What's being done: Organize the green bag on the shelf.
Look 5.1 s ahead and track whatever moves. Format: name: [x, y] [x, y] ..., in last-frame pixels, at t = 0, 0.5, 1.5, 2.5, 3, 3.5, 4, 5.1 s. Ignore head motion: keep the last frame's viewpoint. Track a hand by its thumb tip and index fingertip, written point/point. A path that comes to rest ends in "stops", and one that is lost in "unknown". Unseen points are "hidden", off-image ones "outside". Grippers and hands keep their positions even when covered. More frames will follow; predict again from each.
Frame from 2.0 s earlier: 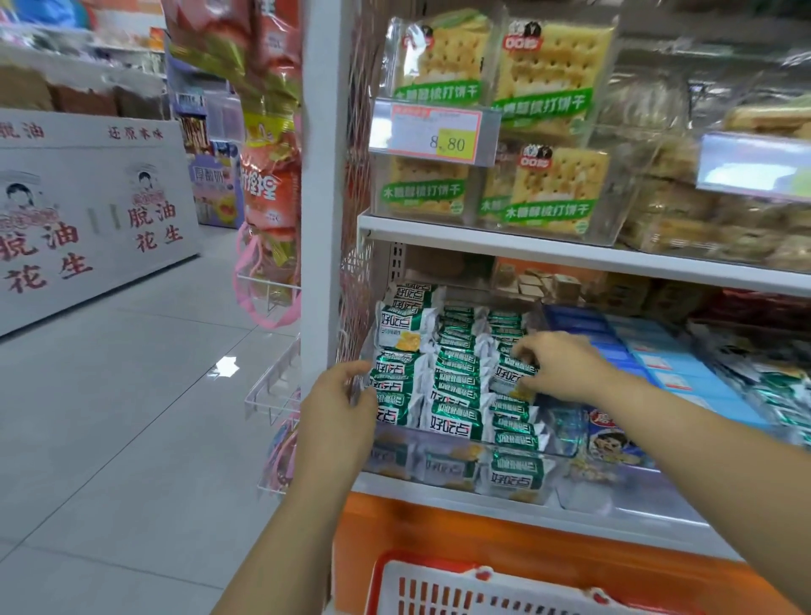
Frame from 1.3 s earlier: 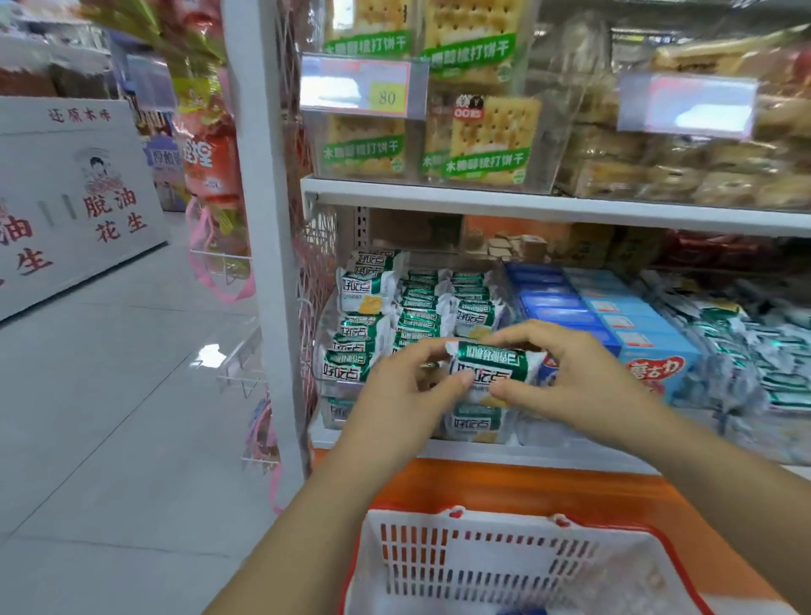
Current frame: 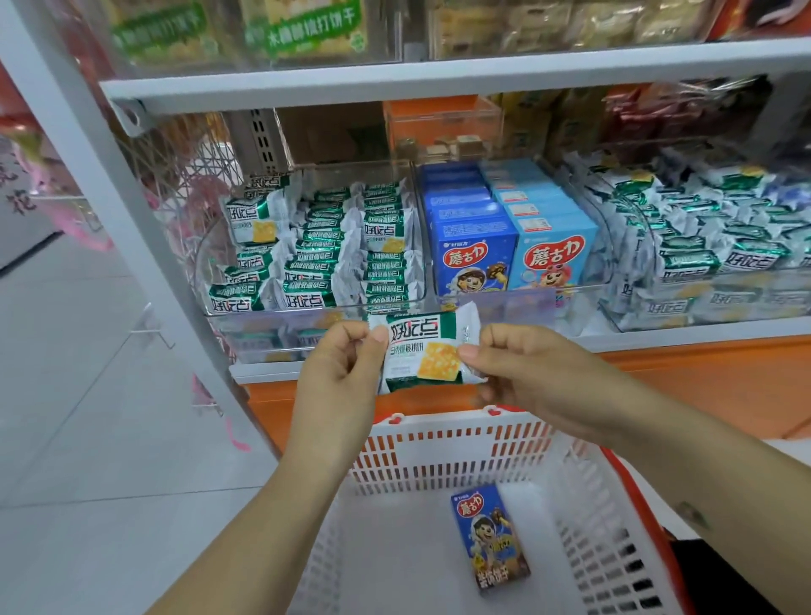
green and white cracker packet: [426, 347] [436, 338] [438, 342] [415, 335] [268, 230] [244, 237] stops
green and white cracker packet: [385, 235] [385, 235] [385, 235] [385, 235] [385, 235] [385, 235] [383, 233] [362, 302]
left hand: [383, 323]/[393, 345] [399, 337]/[412, 332] [407, 344]/[397, 317] [386, 330]/[386, 310] [199, 276]/[191, 249] [200, 283]/[191, 252] [207, 284]/[200, 254] [344, 301]/[349, 273]
right hand: [445, 351]/[460, 369] [476, 336]/[467, 343] [462, 335]/[478, 314] [441, 370]/[421, 327] [291, 225]/[285, 204] [255, 227]/[252, 207] [381, 231]/[375, 196] [346, 310]/[344, 254]

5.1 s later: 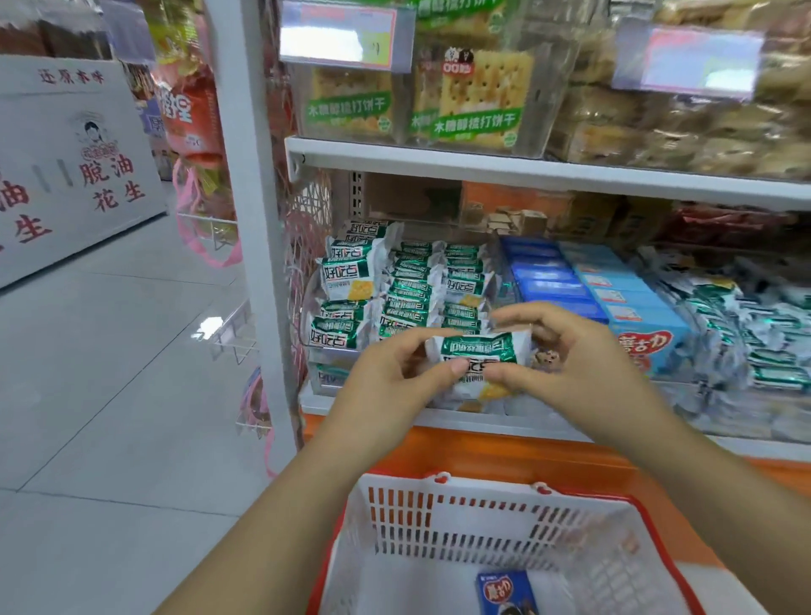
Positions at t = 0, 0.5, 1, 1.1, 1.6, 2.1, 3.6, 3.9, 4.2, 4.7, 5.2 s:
green and white cracker packet: [479, 364] [543, 411] [534, 417] [537, 415] [543, 422] [529, 399] [537, 414] [525, 369] [454, 338] [343, 282] [340, 284]
left hand: [464, 360]/[468, 334] [530, 408]/[533, 385] [510, 403]/[519, 416] [508, 412]/[509, 421] [516, 444]/[518, 433] [488, 395]/[498, 400] [496, 385]/[501, 390] [499, 362]/[500, 376] [430, 337]/[423, 331] [314, 330]/[314, 291] [339, 321]/[355, 300]
right hand: [481, 373]/[481, 319] [580, 401]/[590, 410] [564, 402]/[574, 417] [563, 402]/[572, 416] [577, 412]/[555, 406] [575, 390]/[577, 406] [581, 384]/[571, 405] [561, 389]/[563, 392] [452, 352]/[464, 301] [348, 283]/[349, 258] [465, 275]/[464, 252]

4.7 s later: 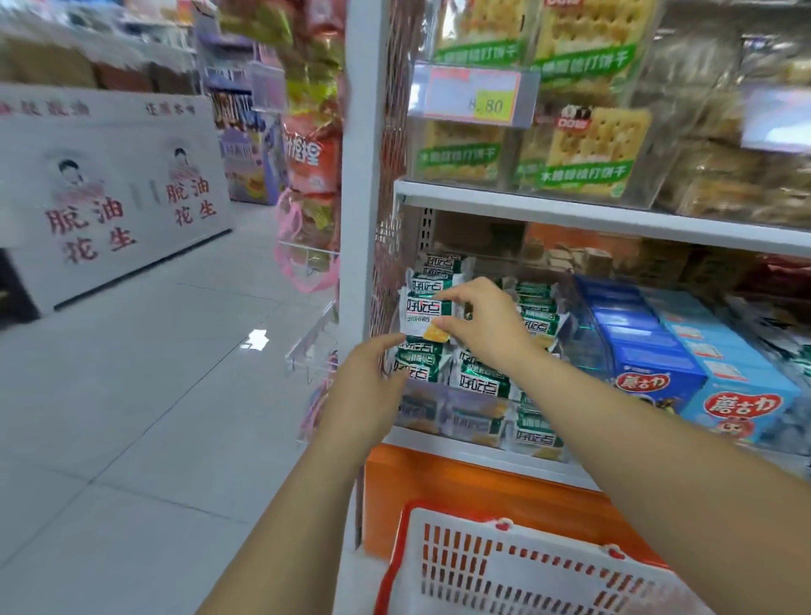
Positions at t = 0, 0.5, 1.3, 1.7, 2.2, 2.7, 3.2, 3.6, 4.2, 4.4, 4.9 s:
green and white cracker packet: [539, 326] [539, 326] [538, 326] [551, 288] [602, 406] [657, 485] [632, 476] [658, 484] [648, 477] [649, 468] [663, 494]
left hand: [402, 361]/[402, 323] [430, 356]/[447, 336] [537, 325]/[532, 303] [549, 294]/[537, 274] [606, 418]/[601, 383] [626, 462]/[624, 455] [596, 444]/[611, 448] [625, 483]/[606, 467] [621, 474]/[594, 447] [607, 464]/[604, 452] [625, 470]/[625, 430]
right hand: [432, 317]/[432, 292] [550, 317]/[547, 294] [605, 338]/[586, 316] [606, 339]/[588, 317] [635, 425]/[621, 388] [693, 481]/[718, 495] [672, 499]/[678, 505] [714, 502]/[730, 511] [691, 486]/[705, 502] [697, 476]/[710, 489] [696, 482]/[704, 467]

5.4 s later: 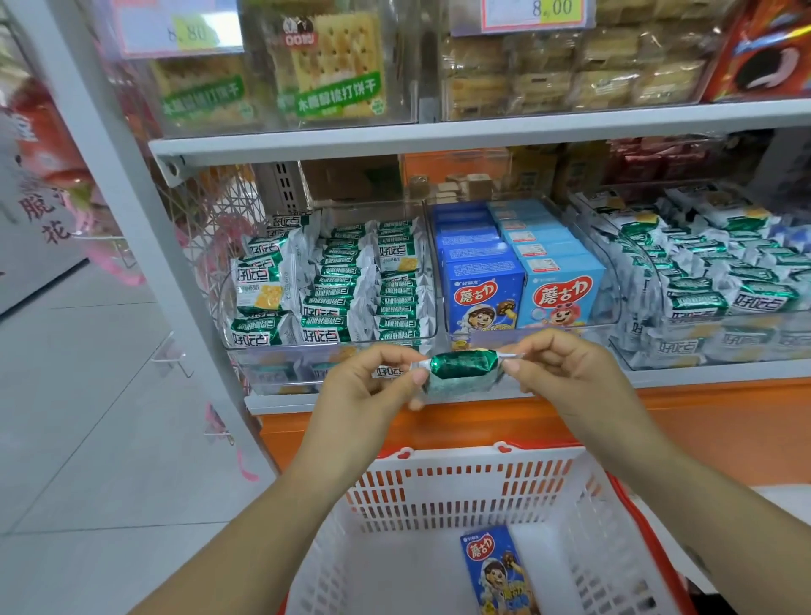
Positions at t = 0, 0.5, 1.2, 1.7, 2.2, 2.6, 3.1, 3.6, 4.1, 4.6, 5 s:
green and white cracker packet: [461, 370] [382, 297] [331, 230] [339, 233] stops
green and white cracker packet: [398, 255] [398, 255] [398, 255] [398, 255] [398, 255] [401, 251] [395, 210] [426, 342] [455, 381] [442, 398] [463, 388]
left hand: [427, 368]/[430, 361] [342, 331]/[352, 322] [265, 317]/[263, 278] [272, 316]/[268, 278] [375, 240]/[381, 225] [397, 253]/[393, 226] [393, 211]/[384, 192] [429, 354]/[424, 317] [426, 379]/[423, 368] [415, 365]/[414, 373] [423, 400]/[428, 376]
right hand: [500, 362]/[505, 359] [392, 319]/[408, 293] [338, 241]/[337, 233] [357, 241]/[344, 223] [427, 259]/[411, 247] [430, 258]/[412, 242] [429, 259]/[415, 241] [465, 339]/[468, 338] [500, 360]/[497, 366] [479, 384]/[479, 419] [497, 376]/[484, 401]

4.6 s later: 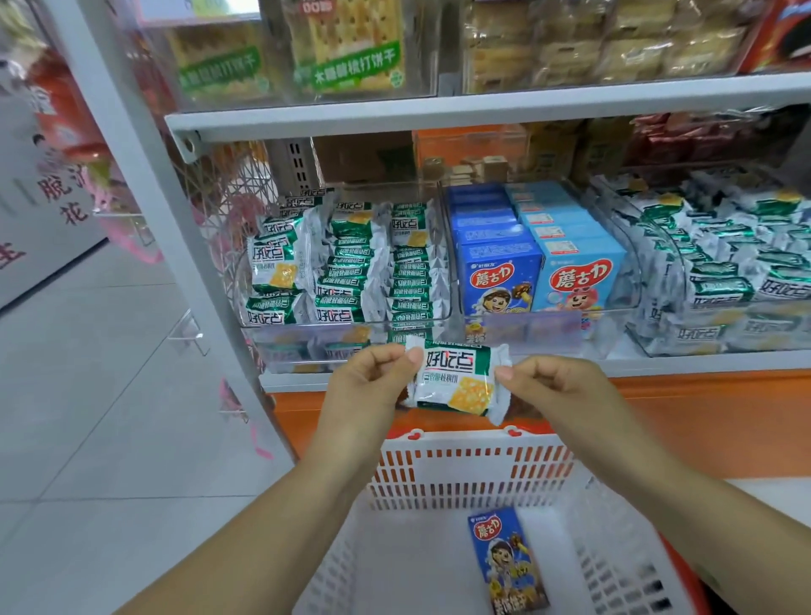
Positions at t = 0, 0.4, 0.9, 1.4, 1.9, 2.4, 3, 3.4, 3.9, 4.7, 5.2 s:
green and white cracker packet: [456, 378] [477, 369] [467, 369] [476, 385] [471, 366] [452, 332] [358, 240] [349, 205] [353, 211] stops
left hand: [430, 345]/[428, 353] [438, 379]/[442, 356] [424, 375]/[427, 368] [439, 364]/[433, 355] [427, 359]/[431, 345] [404, 342]/[431, 339] [273, 269]/[284, 250] [283, 289]/[282, 255] [284, 292]/[285, 260] [415, 215]/[421, 193] [412, 224]/[407, 212]
right hand: [494, 365]/[494, 400] [512, 358]/[499, 383] [508, 352]/[516, 385] [499, 364]/[505, 357] [508, 360]/[522, 361] [483, 370]/[493, 334] [358, 258]/[363, 234] [354, 220]/[347, 200] [362, 229]/[348, 210] [444, 232]/[427, 218] [442, 233]/[428, 215]

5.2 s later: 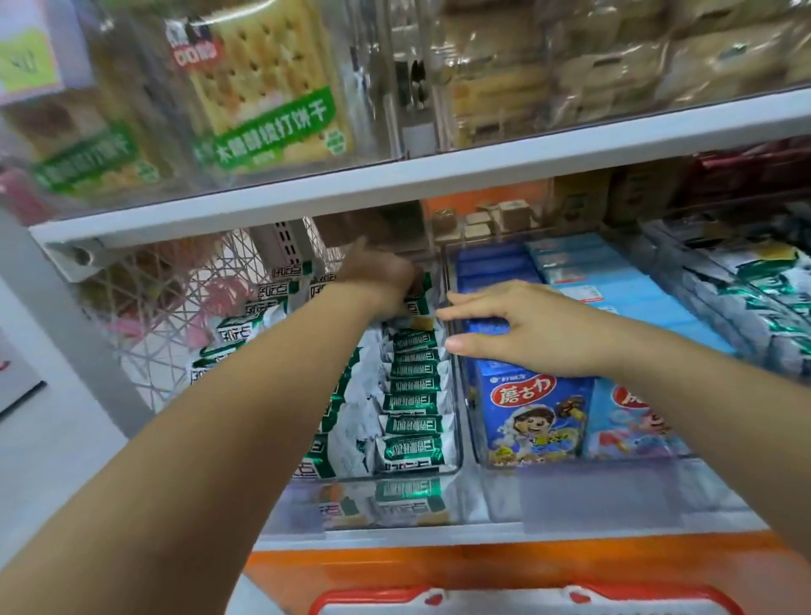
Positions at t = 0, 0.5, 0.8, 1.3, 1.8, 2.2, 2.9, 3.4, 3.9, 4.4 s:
green and white cracker packet: [416, 302] [411, 285] [390, 353] outside outside outside outside outside outside outside
left hand: [414, 303]/[407, 287] [391, 282]/[402, 246] [384, 377]/[383, 310] outside outside outside outside/[491, 599] outside [450, 611]/outside outside
right hand: [442, 338]/[425, 305] [445, 347]/[431, 310] [446, 392]/[464, 353] outside outside outside outside outside outside outside

